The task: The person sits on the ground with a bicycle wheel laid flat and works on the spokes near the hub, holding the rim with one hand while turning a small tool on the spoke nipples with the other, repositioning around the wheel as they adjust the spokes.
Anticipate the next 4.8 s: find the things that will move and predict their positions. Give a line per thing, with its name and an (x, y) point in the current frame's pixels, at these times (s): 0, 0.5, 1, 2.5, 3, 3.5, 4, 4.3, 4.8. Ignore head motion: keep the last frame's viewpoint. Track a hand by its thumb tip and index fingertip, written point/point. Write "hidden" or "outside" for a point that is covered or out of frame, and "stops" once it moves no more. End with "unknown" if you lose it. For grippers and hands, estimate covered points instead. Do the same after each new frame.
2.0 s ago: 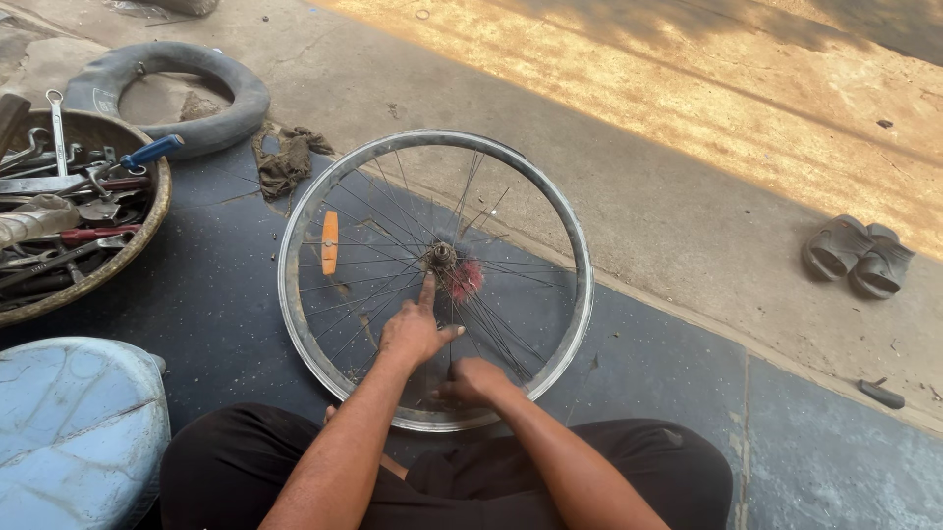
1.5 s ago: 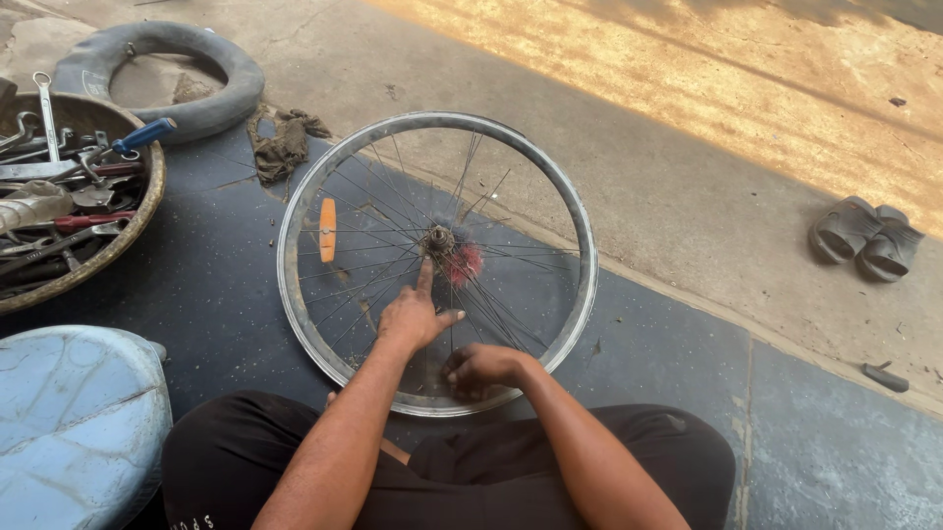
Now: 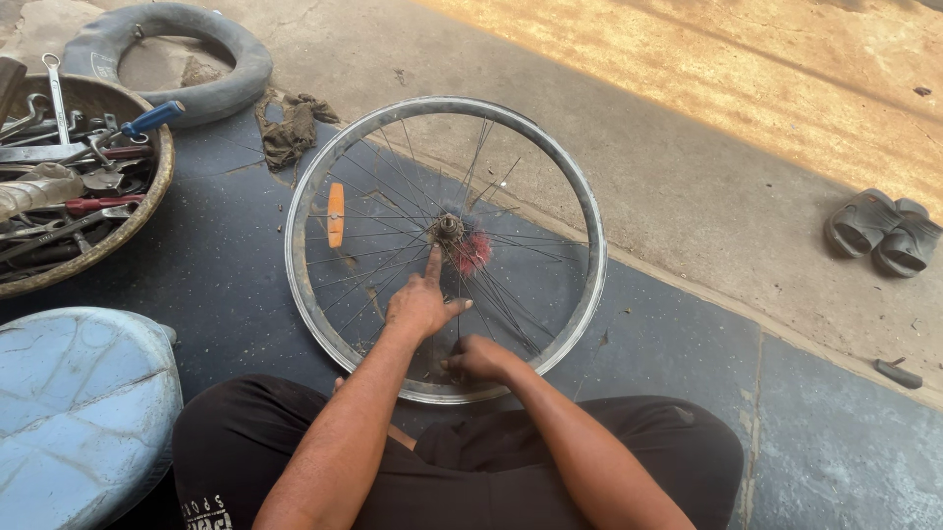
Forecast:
bicycle wheel: (445, 250) (456, 256) (471, 262) (503, 282) (510, 287) (516, 292) (523, 296) stops
small round spoke wrench: hidden (467, 367) hidden (506, 384) hidden hidden hidden hidden (514, 388)
left hand: (469, 306)/(429, 243) (478, 310)/(440, 250) (494, 314)/(455, 257) (516, 332)/(479, 277) (524, 335)/(487, 282) (527, 338)/(490, 286) (531, 340)/(494, 289) stops
right hand: (445, 367)/(454, 367) (463, 370)/(464, 371) (473, 368)/(485, 369) (502, 381)/(499, 382) (504, 379)/(511, 382) (510, 389)/(515, 392) (510, 382)/(513, 384) (513, 383)/(526, 382) (511, 388)/(511, 391)

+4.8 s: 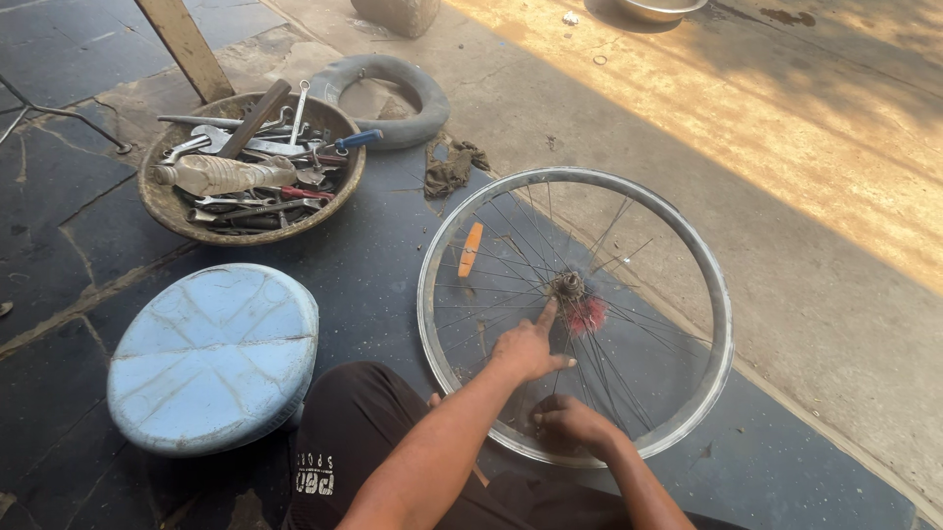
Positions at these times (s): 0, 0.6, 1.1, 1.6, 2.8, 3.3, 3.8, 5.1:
bicycle wheel: (575, 317) (571, 318) (572, 320) (570, 322) (554, 322) (575, 338) stops
small round spoke wrench: (536, 420) (536, 424) (541, 430) hidden (539, 441) (568, 454) (565, 456) (555, 447)
left hand: (572, 367)/(547, 299) (570, 372)/(548, 303) (572, 374)/(550, 305) (572, 377)/(548, 310) (561, 383)/(538, 319) (583, 395)/(561, 331) (551, 377)/(561, 336) (561, 380)/(568, 338)
right hand: (533, 417)/(532, 424) (531, 418)/(531, 423) (540, 424)/(543, 430) (540, 422)/(540, 428) (538, 439)/(544, 440) (566, 448)/(561, 443) (565, 449)/(558, 446) (558, 440)/(553, 437)

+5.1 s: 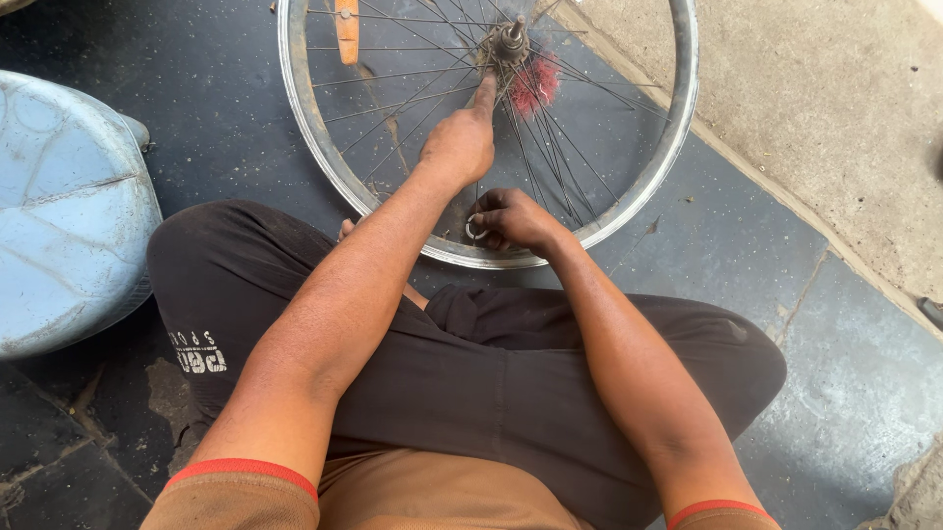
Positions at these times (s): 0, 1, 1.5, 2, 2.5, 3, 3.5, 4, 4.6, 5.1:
left hand: (476, 139)/(481, 72) (480, 150)/(482, 81) (482, 147)/(476, 80) (478, 150)/(476, 82) (501, 161)/(482, 88) (504, 136)/(476, 67) (524, 152)/(503, 71) (524, 168)/(506, 86) (546, 157)/(509, 91) (529, 152)/(516, 89)
right hand: (478, 219)/(473, 217) (483, 231)/(482, 231) (486, 223)/(476, 211) (477, 229)/(475, 225) (468, 240)/(493, 232) (469, 217)/(469, 198) (488, 223)/(477, 209) (488, 240)/(496, 226) (488, 237)/(497, 232) (494, 238)/(502, 233)

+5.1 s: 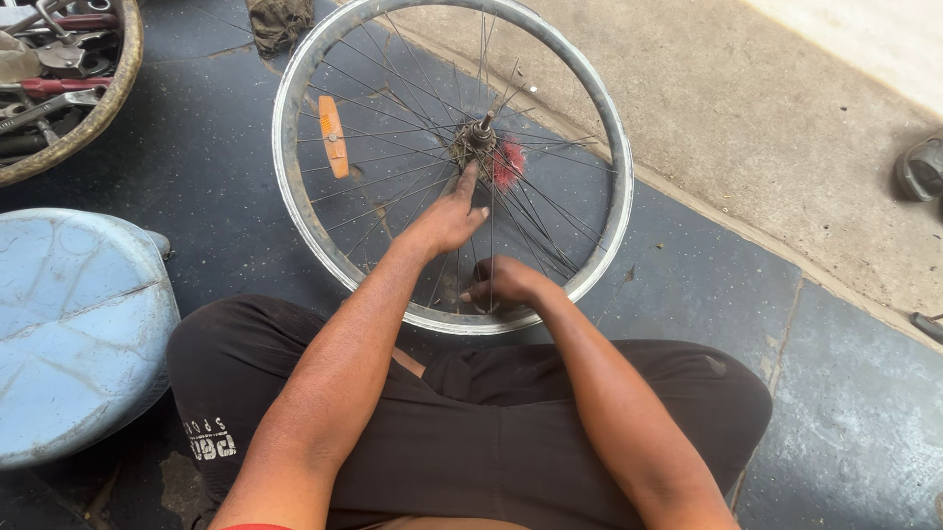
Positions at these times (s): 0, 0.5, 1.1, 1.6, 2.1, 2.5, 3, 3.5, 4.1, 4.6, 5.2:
bicycle wheel: (452, 160) (455, 161) (457, 170) (458, 169) (463, 166) (467, 165) stops
small round spoke wrench: hidden (488, 299) (493, 291) (501, 287) (506, 284) (509, 282) (489, 287) (482, 295) (479, 298) (482, 297) hidden
left hand: (488, 213)/(468, 157) (509, 242)/(467, 161) (483, 224)/(477, 158) (487, 225)/(477, 158) (485, 207)/(472, 148) (485, 217)/(447, 146) (464, 205)/(455, 143) stops
right hand: (464, 300)/(474, 294) (491, 294)/(477, 290) (495, 293)/(492, 298) (496, 275)/(501, 277) (495, 290)/(505, 268) (512, 271)/(512, 270) (490, 280)/(483, 279) (479, 287)/(468, 289) (479, 288)/(467, 287) (477, 285)/(475, 290) (463, 287)/(477, 277)

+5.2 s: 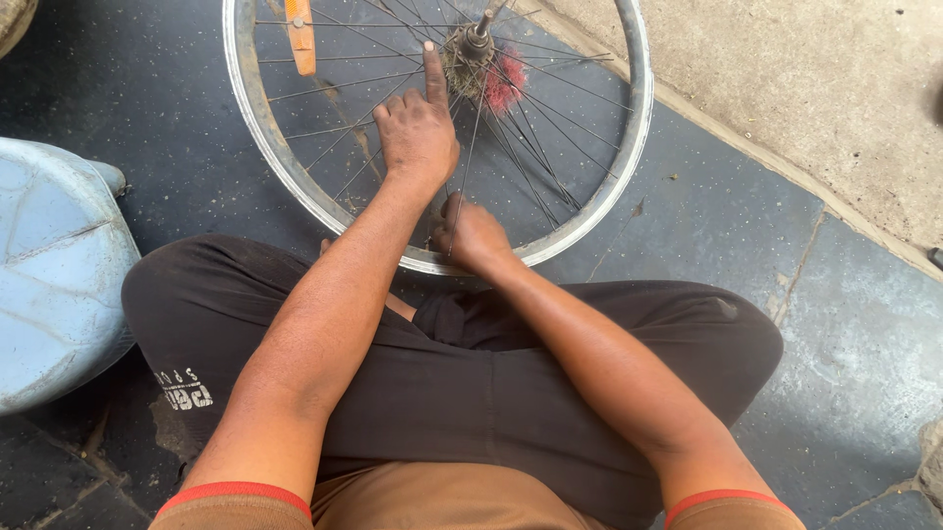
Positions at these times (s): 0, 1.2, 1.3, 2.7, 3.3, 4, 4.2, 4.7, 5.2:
left hand: (436, 126)/(420, 45) (438, 127)/(424, 45) (439, 126)/(424, 44) (452, 149)/(423, 49) (444, 136)/(431, 49) stops
right hand: (434, 229)/(452, 217) (450, 230)/(448, 229) (451, 229)/(446, 230) (459, 239)/(456, 235) (453, 230)/(448, 232) (438, 242)/(448, 232) (442, 239)/(447, 227) (460, 234)/(454, 231) (464, 231)/(457, 234)

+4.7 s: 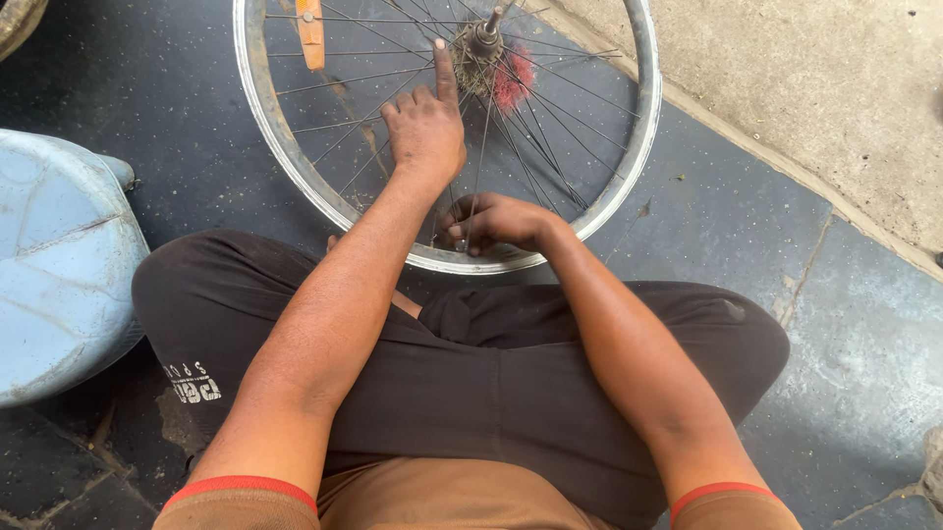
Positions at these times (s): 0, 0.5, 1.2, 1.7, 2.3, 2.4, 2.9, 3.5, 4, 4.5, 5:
left hand: (443, 131)/(430, 44) (444, 130)/(432, 41) (447, 135)/(433, 45) (446, 130)/(434, 43) (449, 134)/(436, 44) (448, 132)/(436, 43) (451, 129)/(445, 42) (453, 131)/(445, 42) (449, 129)/(440, 42) (478, 147)/(438, 41) (473, 135)/(427, 34)

